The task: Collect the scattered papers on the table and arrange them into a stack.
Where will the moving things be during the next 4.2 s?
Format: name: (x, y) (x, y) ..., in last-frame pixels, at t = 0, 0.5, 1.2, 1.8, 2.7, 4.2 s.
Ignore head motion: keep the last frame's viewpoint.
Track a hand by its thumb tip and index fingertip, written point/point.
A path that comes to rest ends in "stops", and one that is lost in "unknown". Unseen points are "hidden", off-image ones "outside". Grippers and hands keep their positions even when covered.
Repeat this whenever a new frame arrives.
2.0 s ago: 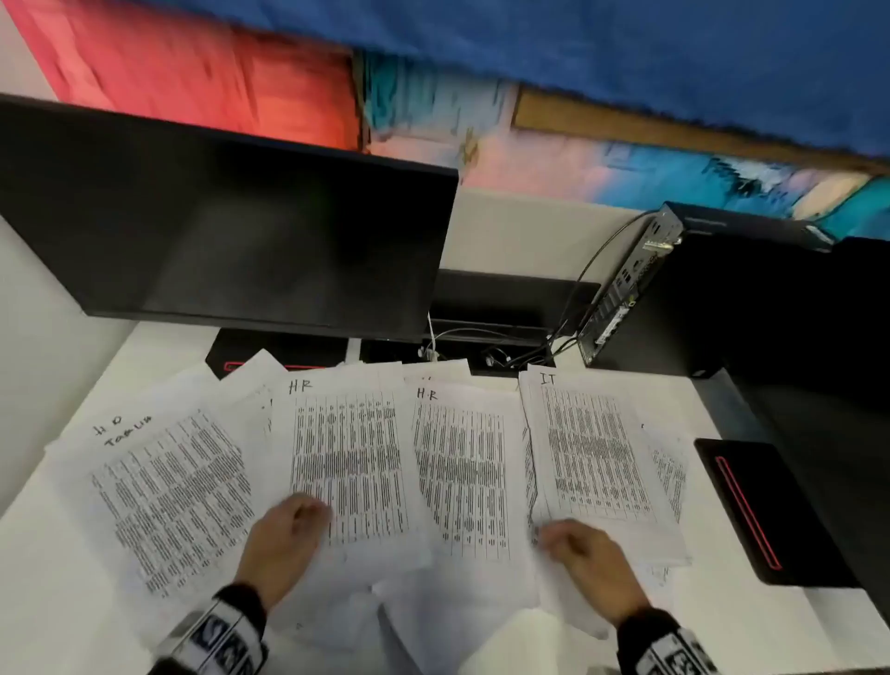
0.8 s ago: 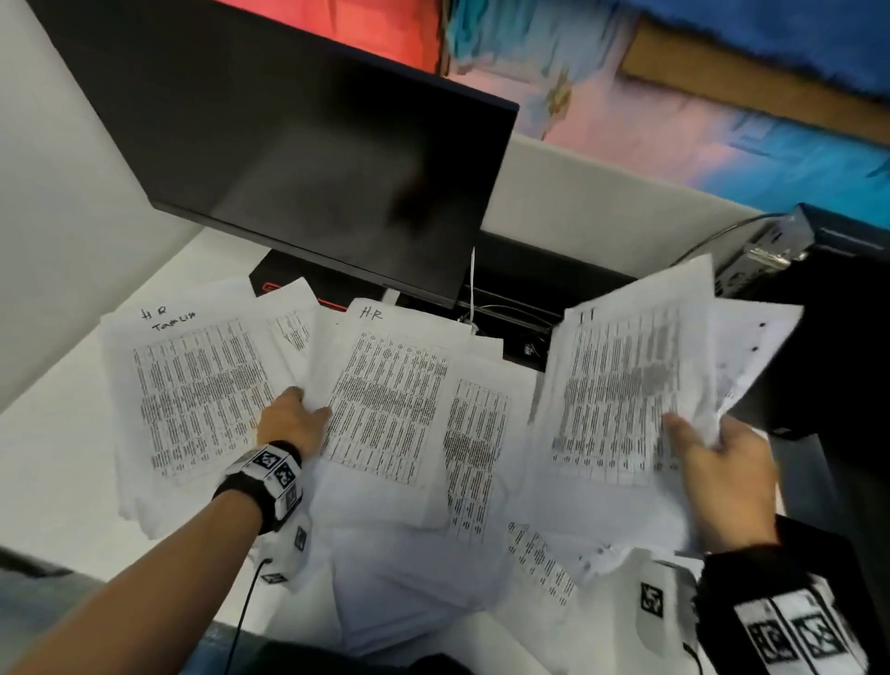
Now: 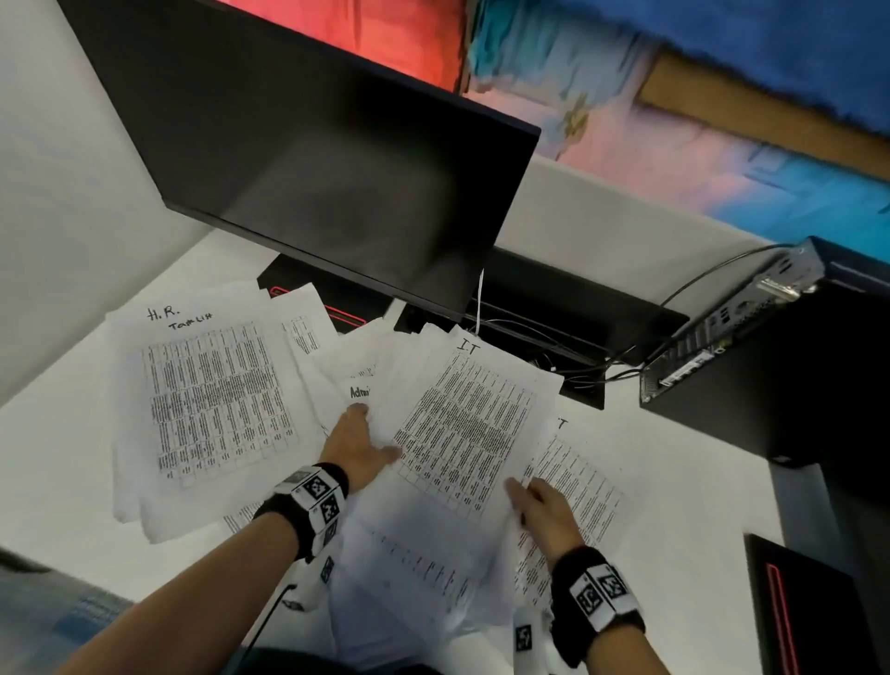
stack of printed papers marked IT: (573, 501) (577, 514) (489, 503) (470, 506) (471, 476) (392, 508)
bundle of printed IT sheets: (456, 445) (457, 445) (406, 449) hidden hidden hidden
printed H.R. task list sheets: (216, 404) (216, 404) (216, 404) (218, 407) (206, 370) hidden
left hand: (400, 448)/(363, 409) (390, 460)/(367, 424) (390, 465)/(390, 424) (231, 418)/(195, 409) (145, 404)/(140, 401) (343, 399)/(334, 416)
right hand: (505, 475)/(513, 487) (595, 509)/(606, 511) (531, 479)/(550, 477) (514, 465)/(554, 462) (520, 463)/(523, 462) (445, 490)/(466, 487)

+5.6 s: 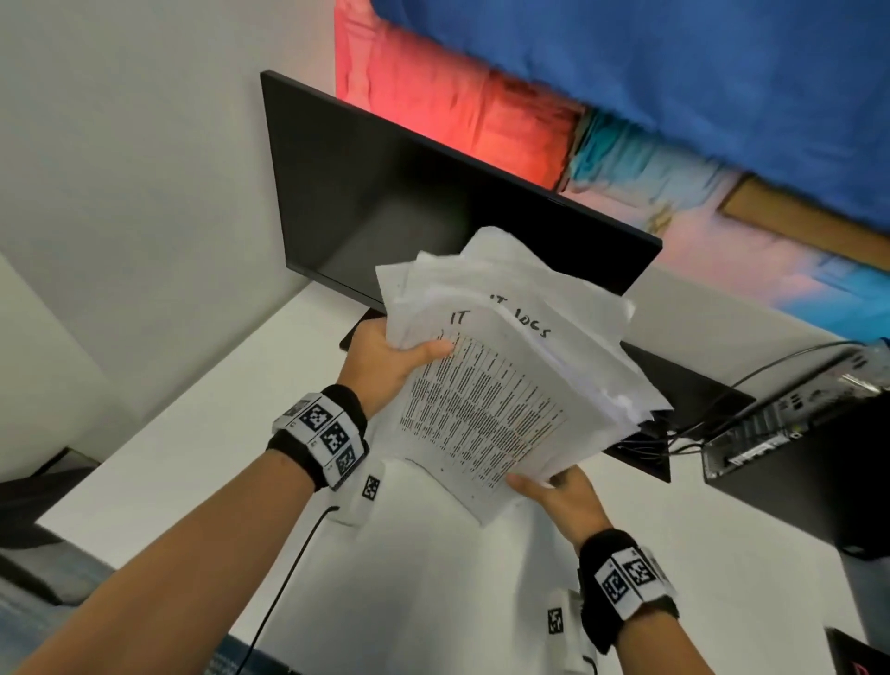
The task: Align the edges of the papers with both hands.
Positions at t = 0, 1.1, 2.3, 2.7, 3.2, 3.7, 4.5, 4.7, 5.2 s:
stack of printed papers marked IT: (494, 390) (500, 424) (492, 440) (494, 426) (494, 435) (501, 439) (533, 419) (512, 387) (487, 418)
left hand: (446, 346)/(442, 333) (405, 386)/(396, 369) (428, 402)/(421, 380) (418, 334)/(412, 350) (397, 309)/(394, 323) (415, 314)/(405, 327) (447, 385)/(452, 351) (432, 361)/(430, 343) (418, 376)/(412, 368)
right hand: (500, 476)/(526, 446) (603, 455)/(613, 425) (563, 471)/(572, 459) (566, 491)/(583, 463) (566, 500)/(582, 483) (577, 478)/(569, 477) (621, 466)/(624, 433) (589, 436)/(597, 422) (555, 461)/(565, 448)

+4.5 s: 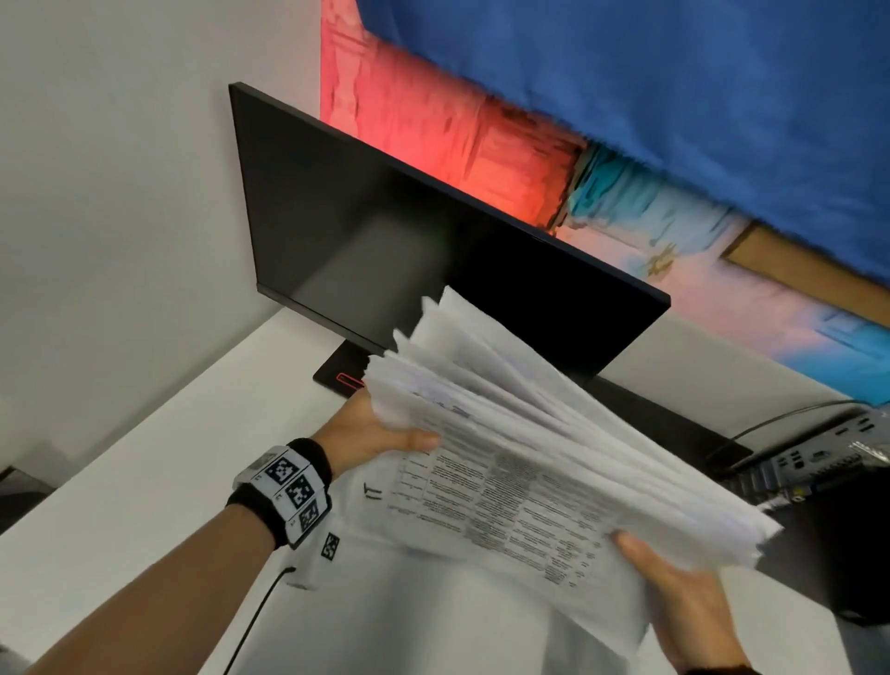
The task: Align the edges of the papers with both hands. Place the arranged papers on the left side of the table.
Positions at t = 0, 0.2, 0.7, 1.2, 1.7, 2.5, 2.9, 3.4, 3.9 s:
stack of printed papers marked IT: (521, 487) (499, 446) (470, 476) (464, 468) (468, 461) (472, 469) (477, 470) (469, 463) (409, 426)
left hand: (427, 443)/(434, 402) (411, 413)/(409, 390) (395, 427)/(389, 417) (390, 352)/(371, 368) (405, 407)/(392, 388) (398, 424)/(385, 400) (398, 434)/(394, 427) (428, 405)/(403, 401) (331, 459)/(327, 454)
right hand: (618, 545)/(622, 507) (583, 508)/(592, 490) (543, 528)/(554, 511) (542, 517)/(587, 472) (544, 505)/(554, 485) (541, 520)/(566, 491) (549, 518)/(571, 489) (535, 500)/(537, 472) (456, 490)/(450, 481)

